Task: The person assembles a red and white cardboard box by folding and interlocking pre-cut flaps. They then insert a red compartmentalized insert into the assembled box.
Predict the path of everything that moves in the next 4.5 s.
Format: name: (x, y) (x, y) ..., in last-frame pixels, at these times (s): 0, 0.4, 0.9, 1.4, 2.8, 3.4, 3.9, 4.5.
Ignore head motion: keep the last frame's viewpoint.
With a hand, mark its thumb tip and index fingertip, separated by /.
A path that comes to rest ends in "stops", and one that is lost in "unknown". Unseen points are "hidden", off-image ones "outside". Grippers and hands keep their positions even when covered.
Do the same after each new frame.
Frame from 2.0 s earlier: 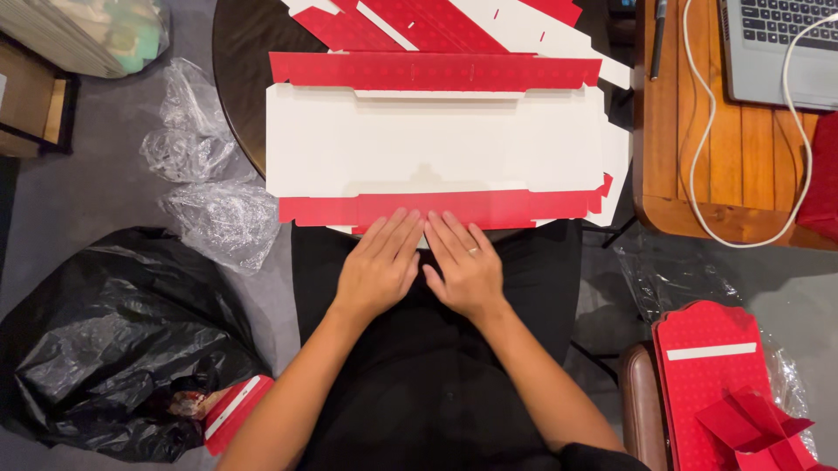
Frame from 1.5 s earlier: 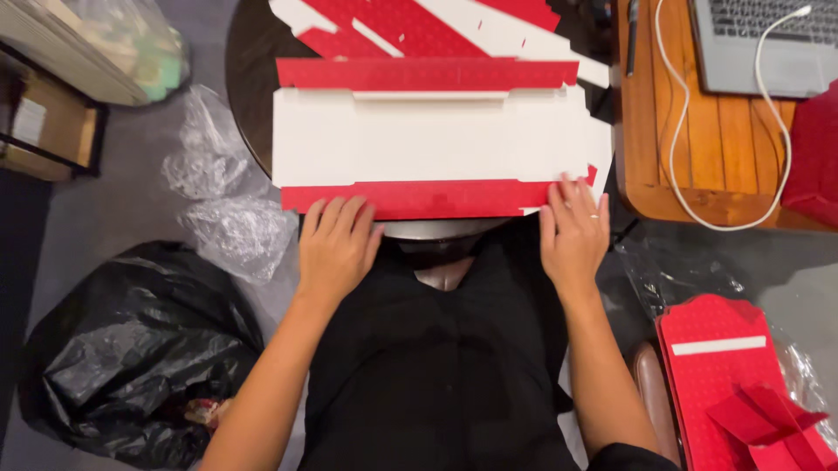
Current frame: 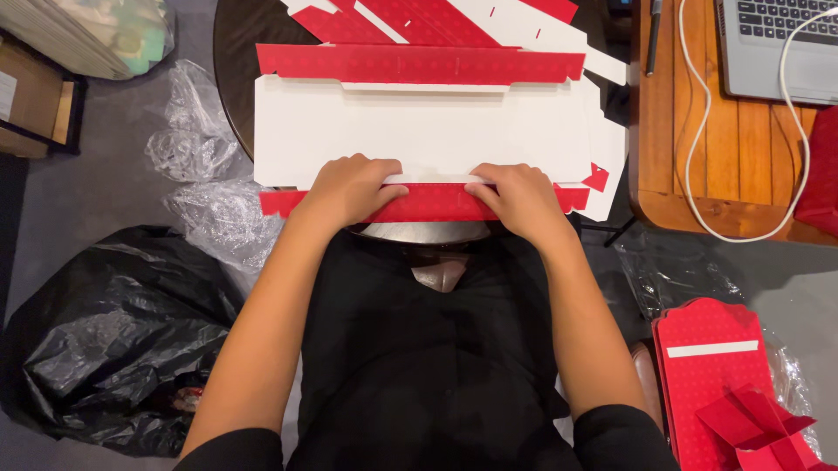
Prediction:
left hand: (405, 190)/(394, 177) (412, 236)/(416, 176) (407, 234)/(405, 191) (409, 228)/(404, 197) (417, 228)/(418, 202) (427, 200)/(411, 190) (395, 204)/(365, 196) (410, 195)/(383, 184)
right hand: (468, 184)/(475, 182) (461, 222)/(466, 175) (453, 233)/(456, 189) (454, 227)/(459, 191) (458, 227)/(457, 200) (446, 201)/(457, 193) (473, 202)/(495, 195) (431, 200)/(445, 190)

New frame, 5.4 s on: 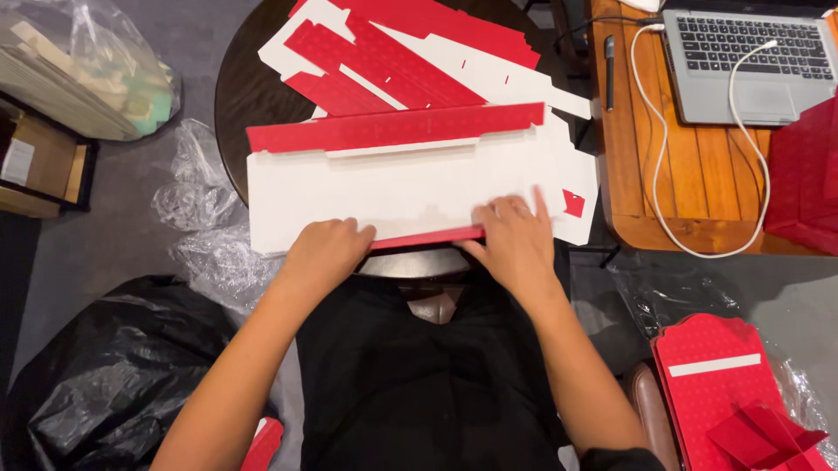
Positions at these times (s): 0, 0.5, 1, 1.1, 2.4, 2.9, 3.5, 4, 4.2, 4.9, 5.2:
red and white cardboard box: (405, 183) (448, 182) (438, 194) (432, 208) (420, 225) stops
left hand: (364, 241)/(360, 237) (473, 299)/(455, 269) (376, 175)/(353, 107) (368, 177)/(355, 117) (398, 119)/(393, 119) (397, 109)/(386, 116) (396, 109)/(391, 115) (400, 117)/(399, 118) (393, 121)/(400, 106) (395, 125)/(407, 94) (394, 134)/(410, 108)
right hand: (462, 242)/(484, 215) (494, 236)/(509, 207) (497, 219)/(529, 163) (490, 208)/(513, 142) (428, 122)/(431, 120) (426, 121)/(432, 124) (432, 123)/(431, 123) (429, 125)/(428, 125) (427, 125)/(429, 126) stops

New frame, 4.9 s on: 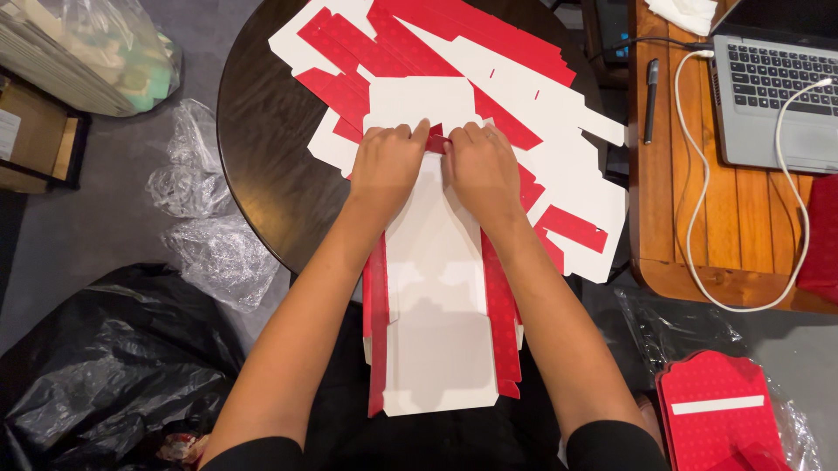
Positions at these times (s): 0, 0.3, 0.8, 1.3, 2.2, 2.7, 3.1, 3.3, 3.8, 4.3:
red and white cardboard box: (433, 251) (432, 251) (433, 250) (433, 250) (432, 249) (429, 257) (440, 266) (445, 266) (455, 272) (453, 286)
left hand: (414, 142)/(431, 109) (412, 151)/(432, 123) (412, 149)/(435, 132) (405, 152)/(438, 132) (388, 158)/(363, 98) (378, 182)/(368, 126) (381, 222)/(369, 158) (378, 229)/(364, 162) (390, 208)/(368, 151) (387, 240)/(384, 181)
right hand: (446, 138)/(452, 144) (444, 138)/(449, 145) (445, 143)/(449, 142) (447, 147)/(445, 146) (449, 147)/(444, 141) (453, 154)/(448, 150) (502, 185)/(509, 151) (525, 192)/(563, 135) (550, 187)/(587, 130) (539, 225)/(572, 174)

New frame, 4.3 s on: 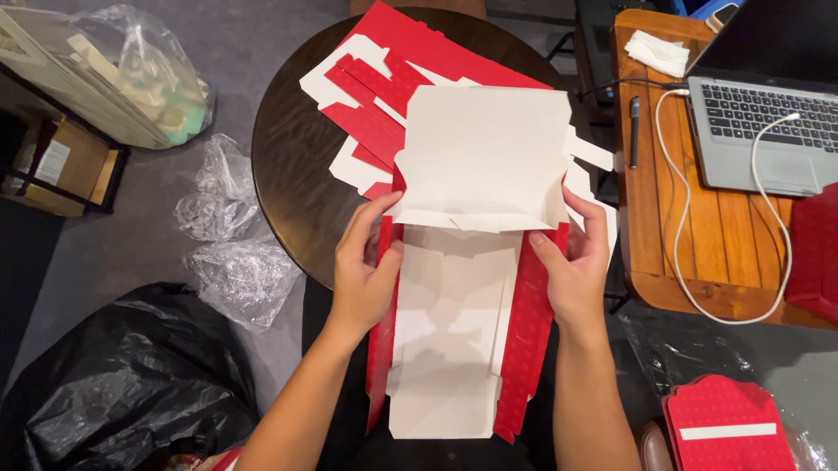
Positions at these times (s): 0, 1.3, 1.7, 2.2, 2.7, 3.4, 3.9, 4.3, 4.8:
red and white cardboard box: (456, 290) (452, 279) (446, 284) (441, 292) (441, 294) (441, 299) (441, 298) (446, 301) (449, 303)
left hand: (397, 247)/(396, 194) (426, 181)/(395, 165) (421, 176)/(439, 158) (415, 187)/(436, 172) (417, 193)/(432, 181) (392, 207)/(388, 180) (402, 198)/(396, 181) (421, 208)/(409, 195) (430, 217)/(414, 185)
right hand: (534, 236)/(562, 191) (517, 201)/(525, 189) (490, 188)/(501, 174) (466, 186)/(459, 182) (462, 193)/(447, 188) (458, 205)/(453, 203) (463, 198)/(457, 190) (478, 203)/(471, 193) (490, 207)/(483, 199)

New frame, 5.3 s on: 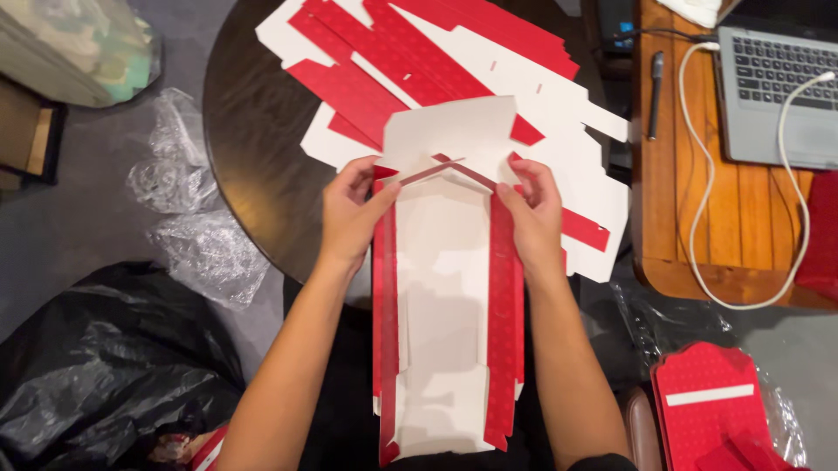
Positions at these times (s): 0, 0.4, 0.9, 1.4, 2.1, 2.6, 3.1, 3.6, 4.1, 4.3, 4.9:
red and white cardboard box: (444, 290) (440, 288) (438, 289) (435, 295) (438, 309) (440, 298) (437, 305) stops
left hand: (399, 188)/(388, 163) (394, 177)/(381, 156) (393, 183)/(378, 156) (384, 182)/(371, 156) (390, 184)/(378, 174) (403, 160)/(394, 137) (380, 214)/(388, 161) (380, 206)/(391, 164) (399, 187)/(396, 161) (412, 180)/(397, 164) (406, 181)/(393, 148)
right hand: (500, 187)/(511, 167) (494, 178)/(502, 171) (480, 184)/(497, 181) (477, 187)/(497, 181) (487, 189)/(499, 191) (486, 166)/(497, 157) (485, 210)/(496, 167) (492, 211)/(495, 167) (489, 206)/(487, 178) (483, 196)/(486, 178) (474, 185)/(484, 177)

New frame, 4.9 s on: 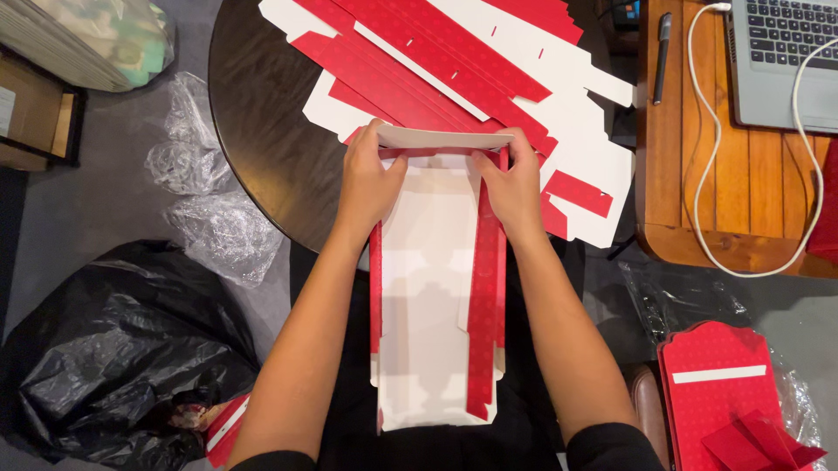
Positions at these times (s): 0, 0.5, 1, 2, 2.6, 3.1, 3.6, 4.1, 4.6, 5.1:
left hand: (406, 148)/(393, 115) (394, 154)/(405, 137) (408, 143)/(400, 132) (393, 199)/(406, 157) (418, 182)/(410, 144) (411, 207)/(408, 144) (430, 184)/(422, 142) (430, 180)/(415, 153) (434, 170)/(417, 152) (424, 159)/(410, 149)
right hand: (474, 153)/(484, 145) (493, 163)/(486, 150) (474, 148)/(484, 152) (485, 219)/(473, 163) (484, 212)/(496, 164) (489, 249)/(531, 176) (462, 171)/(465, 142) (452, 171)/(456, 144) (442, 172)/(449, 146) (435, 161)/(447, 145)

